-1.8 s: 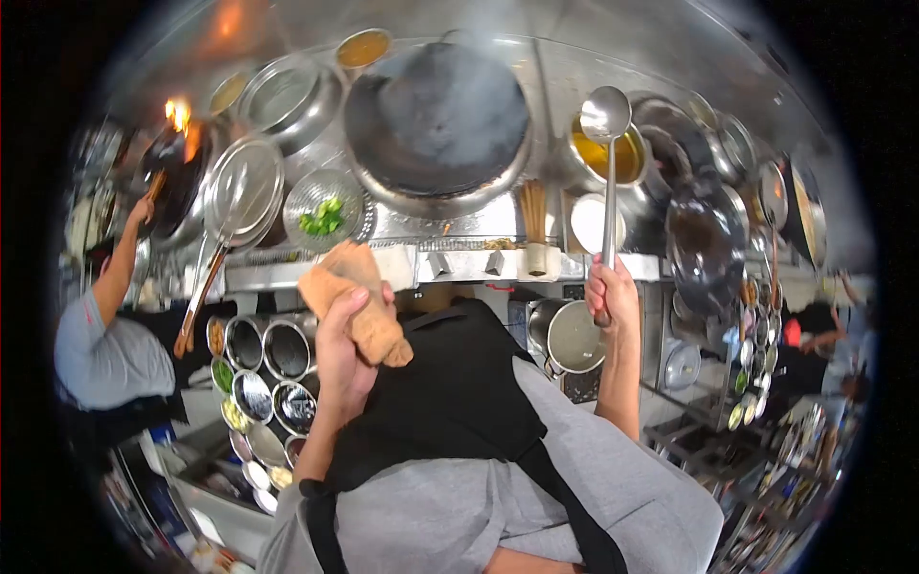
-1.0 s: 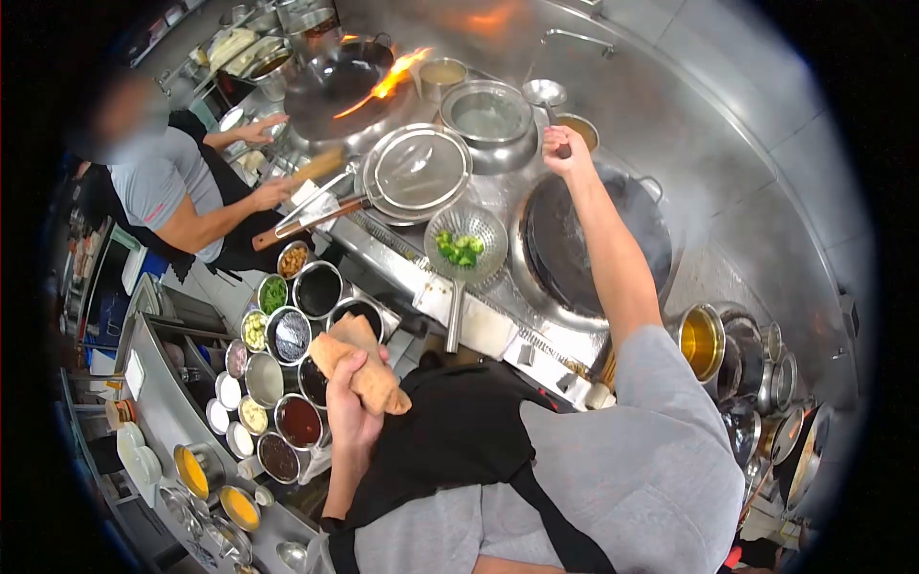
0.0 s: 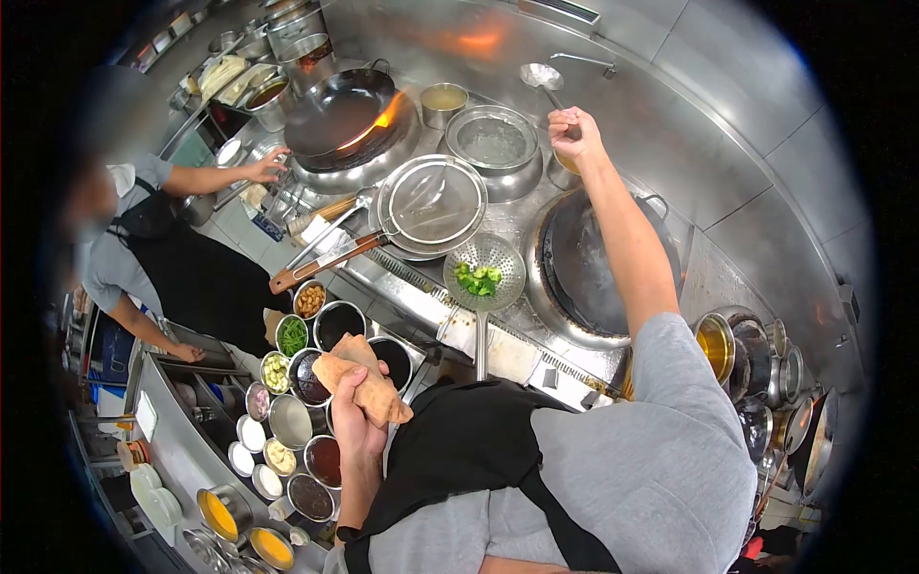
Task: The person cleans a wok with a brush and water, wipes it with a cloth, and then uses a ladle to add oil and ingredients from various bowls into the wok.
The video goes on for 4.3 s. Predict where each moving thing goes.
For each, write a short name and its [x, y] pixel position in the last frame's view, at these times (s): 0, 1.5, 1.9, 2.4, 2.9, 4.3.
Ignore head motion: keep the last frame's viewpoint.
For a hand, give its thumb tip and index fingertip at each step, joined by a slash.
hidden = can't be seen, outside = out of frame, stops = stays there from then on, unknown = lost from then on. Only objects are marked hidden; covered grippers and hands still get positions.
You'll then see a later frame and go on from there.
long steel ladle with wooden grip: [551, 95] [575, 126] [629, 261] [677, 303] [676, 312] [653, 328]
folded orange cloth: [362, 379] [382, 374] [484, 347] [552, 363] [562, 367] [551, 389]
left hand: [360, 370]/[362, 350] [387, 365]/[390, 346] [496, 338]/[496, 332] [549, 372]/[544, 353] [583, 403]/[573, 388] outside
right hand: [566, 111]/[574, 116] [599, 153]/[601, 153] [655, 316]/[647, 309] [647, 397]/[652, 390] [664, 366]/[663, 368] [646, 383]/[648, 379]

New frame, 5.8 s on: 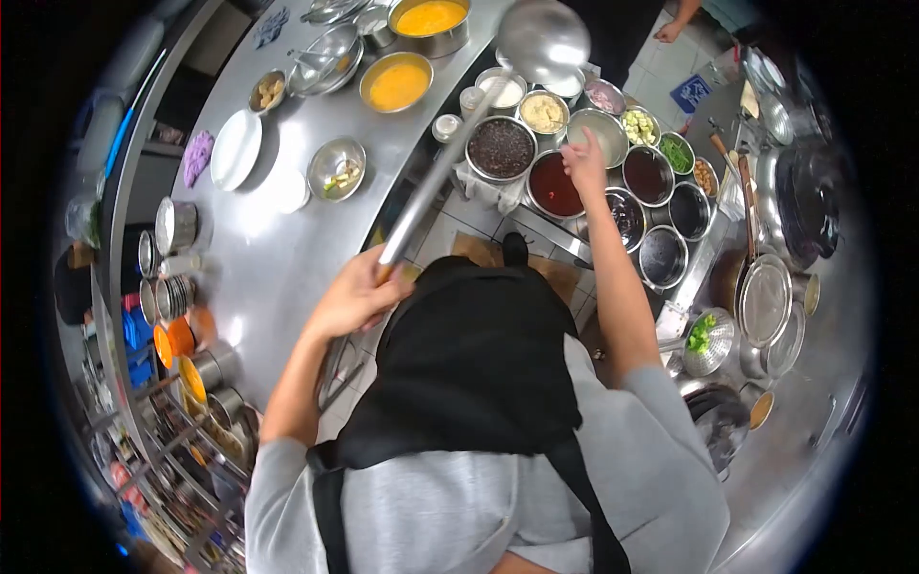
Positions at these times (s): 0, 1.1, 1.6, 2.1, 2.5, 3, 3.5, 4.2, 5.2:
long steel ladle with wooden grip: [459, 143] [479, 244] [480, 243] [488, 236] [491, 225] [491, 227] [491, 225] [494, 221] [495, 207]
left hand: [413, 287]/[400, 282] [448, 411]/[449, 387] [454, 402]/[454, 379] [459, 393]/[462, 370] [463, 376]/[464, 356] [462, 378]/[464, 356] [460, 378]/[462, 356] [459, 372]/[462, 351] [457, 357]/[460, 337]
right hand: [565, 148]/[577, 133] [593, 143]/[584, 129] [587, 110]/[578, 111] [586, 110]/[578, 111] [595, 113]/[586, 114] stops

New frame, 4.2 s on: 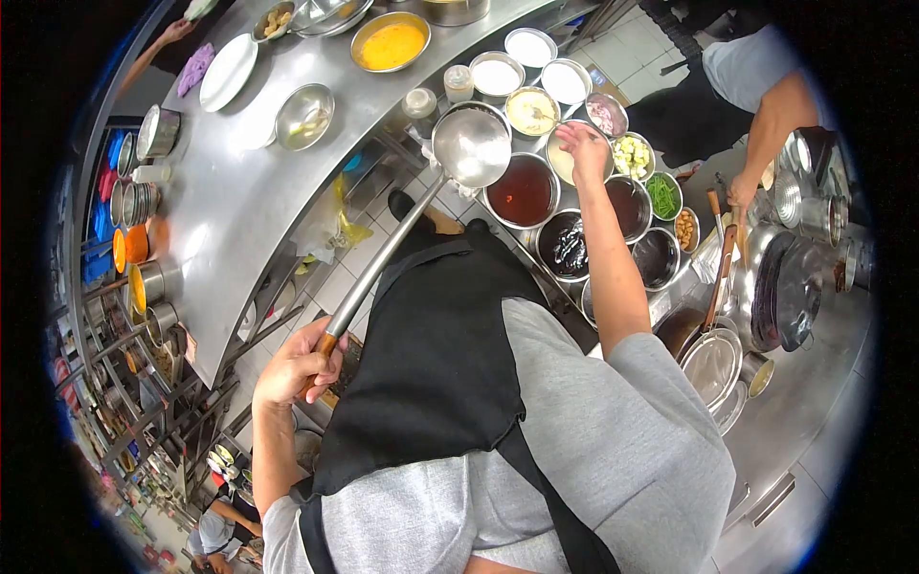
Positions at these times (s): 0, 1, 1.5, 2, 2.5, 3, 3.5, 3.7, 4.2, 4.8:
long steel ladle with wooden grip: [409, 220] [414, 205] [412, 208] [411, 208] [416, 179] [394, 159] [402, 152] [401, 150] [403, 164] [396, 175]
small metal seasoning spoon: hidden hidden hidden hidden [546, 50] [539, 47] [542, 47] [540, 47] [503, 65] [513, 73]
left hand: [329, 366]/[339, 345] [329, 352]/[340, 330] [328, 352]/[339, 330] [330, 346]/[342, 327] [319, 320]/[335, 300] [283, 292]/[300, 275] [292, 288]/[308, 268] [297, 282]/[312, 263] [302, 297]/[320, 280] [304, 310]/[319, 292]
right hand: [579, 125]/[571, 123] [582, 130]/[573, 127] [577, 128]/[569, 126] [589, 135]/[581, 131] [575, 58]/[568, 57] [577, 63]/[570, 61] [577, 66]/[571, 63] [584, 68]/[575, 65] [532, 69]/[526, 71] [560, 87]/[550, 83]

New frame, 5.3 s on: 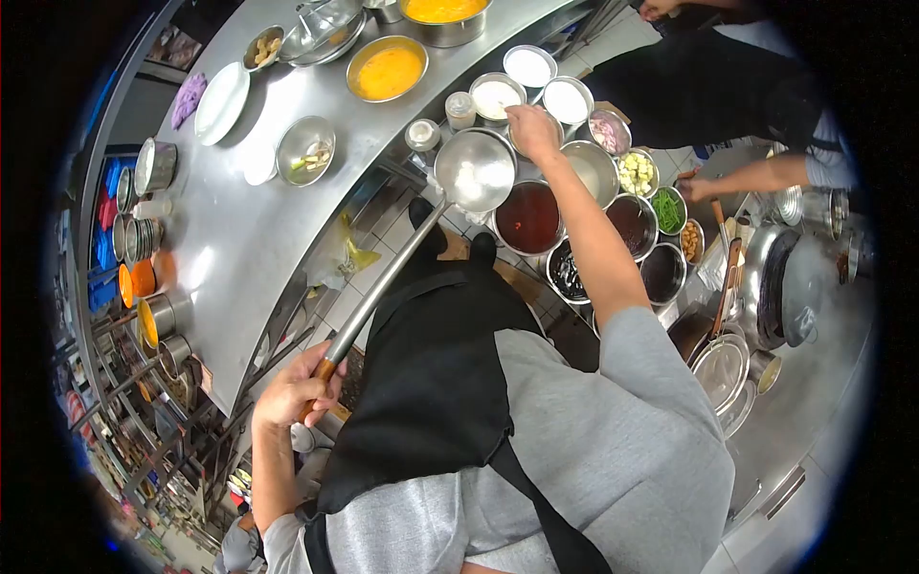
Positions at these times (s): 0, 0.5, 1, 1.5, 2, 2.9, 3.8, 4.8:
long steel ladle with wooden grip: [412, 245] [453, 259] [569, 505] [560, 554] [569, 544] [597, 500] [569, 519] [582, 528]
folded orange cloth: hidden [555, 436] [555, 436] [555, 436] [555, 436] [555, 436] [555, 436] [602, 491]
left hand: [327, 392]/[339, 369] [327, 334]/[343, 318] [376, 453]/[400, 445] [418, 487]/[436, 486] [536, 556]/[541, 551] [569, 418]/[570, 413] [554, 516]/[562, 513] [617, 502]/[600, 507]
right hand: [513, 116]/[512, 112] [517, 292]/[503, 285] [515, 509]/[527, 500] [533, 556]/[532, 556] [529, 545]/[536, 538] [569, 503]/[561, 507] [541, 513]/[538, 508] [549, 514]/[549, 516]

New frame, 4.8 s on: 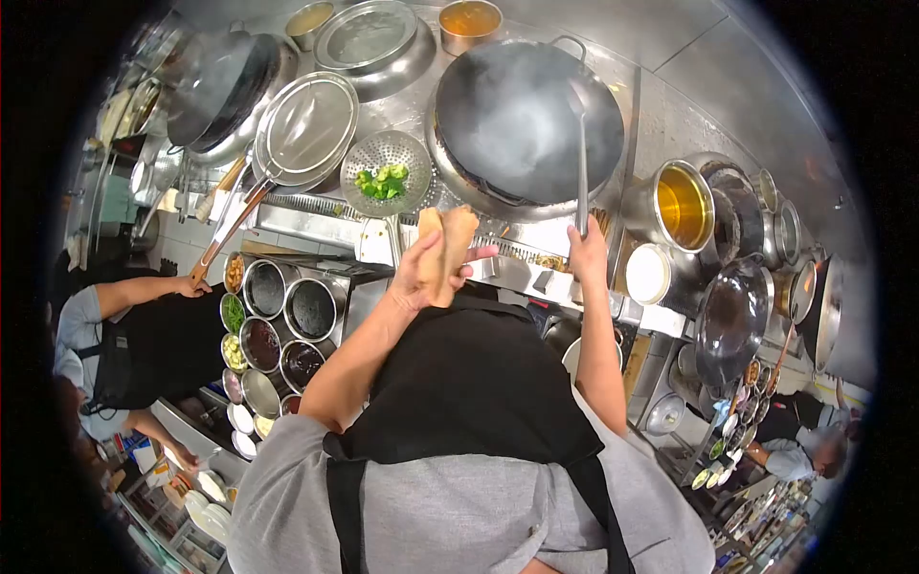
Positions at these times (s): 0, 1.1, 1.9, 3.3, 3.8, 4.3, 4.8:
long steel ladle with wooden grip: [582, 158] [560, 165] [595, 171] [565, 179] [557, 187] [555, 156] [425, 7]
folded orange cloth: [445, 250] [509, 201] [444, 407] [448, 312] [512, 209] [500, 205] [333, 249]
black wok: [528, 122] [525, 119] [532, 129] [532, 129] [518, 126] [508, 119] [480, 103]
left hand: [442, 226]/[478, 227] [504, 213]/[499, 195] [477, 412]/[461, 384] [466, 320]/[459, 297] [501, 227]/[505, 201] [489, 217]/[492, 197] [340, 250]/[347, 229]
right hand: [570, 234]/[579, 223] [577, 245]/[580, 241] [595, 234]/[597, 226] [582, 236]/[588, 225] [551, 243]/[551, 239] [557, 232]/[568, 215] [443, 58]/[457, 64]

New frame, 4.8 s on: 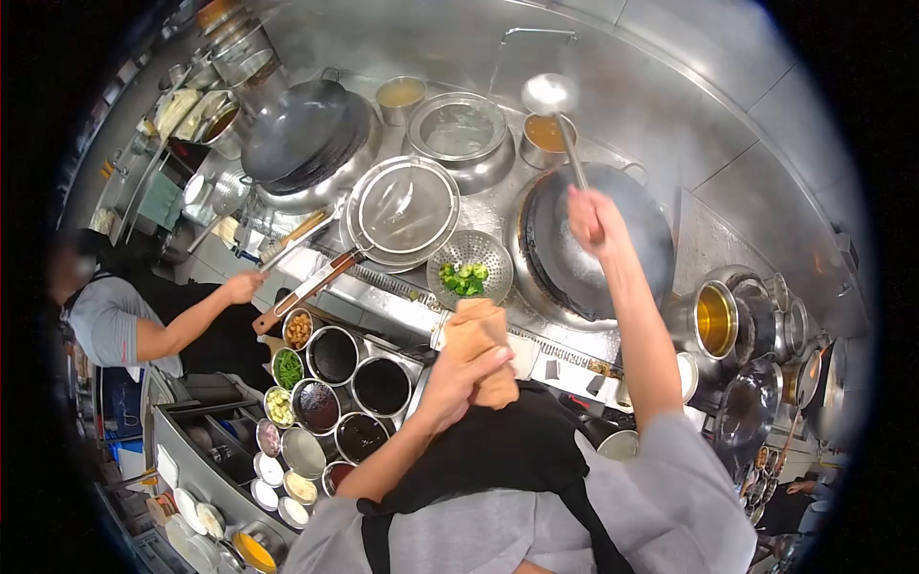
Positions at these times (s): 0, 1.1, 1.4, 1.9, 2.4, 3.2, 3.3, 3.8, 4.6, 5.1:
long steel ladle with wooden grip: [569, 143] [636, 286] [642, 293] [649, 305] [631, 299] [640, 306] [641, 310] [627, 335] [630, 330] [638, 307]
folded orange cloth: [480, 347] [596, 323] [597, 322] [597, 322] [595, 324] [613, 336] [624, 339] [588, 370] [583, 373] [611, 341]
black wok: [600, 241] [614, 256] [616, 260] [617, 259] [611, 253] [605, 248] stops
left hand: [504, 353]/[500, 334] [592, 337]/[590, 318] [598, 334]/[590, 320] [597, 337]/[592, 318] [600, 335]/[592, 318] [622, 324]/[628, 331] [632, 334]/[632, 342] [602, 371]/[593, 372] [598, 370]/[591, 371] [625, 339]/[619, 342]
right hand: [576, 195]/[587, 204] [628, 341]/[629, 334] [632, 352]/[633, 337] [636, 360]/[636, 351] [627, 354]/[627, 345] [618, 371]/[617, 371] [611, 381]/[606, 382] [663, 358]/[663, 348] [741, 509]/[748, 516] [688, 413]/[689, 394]

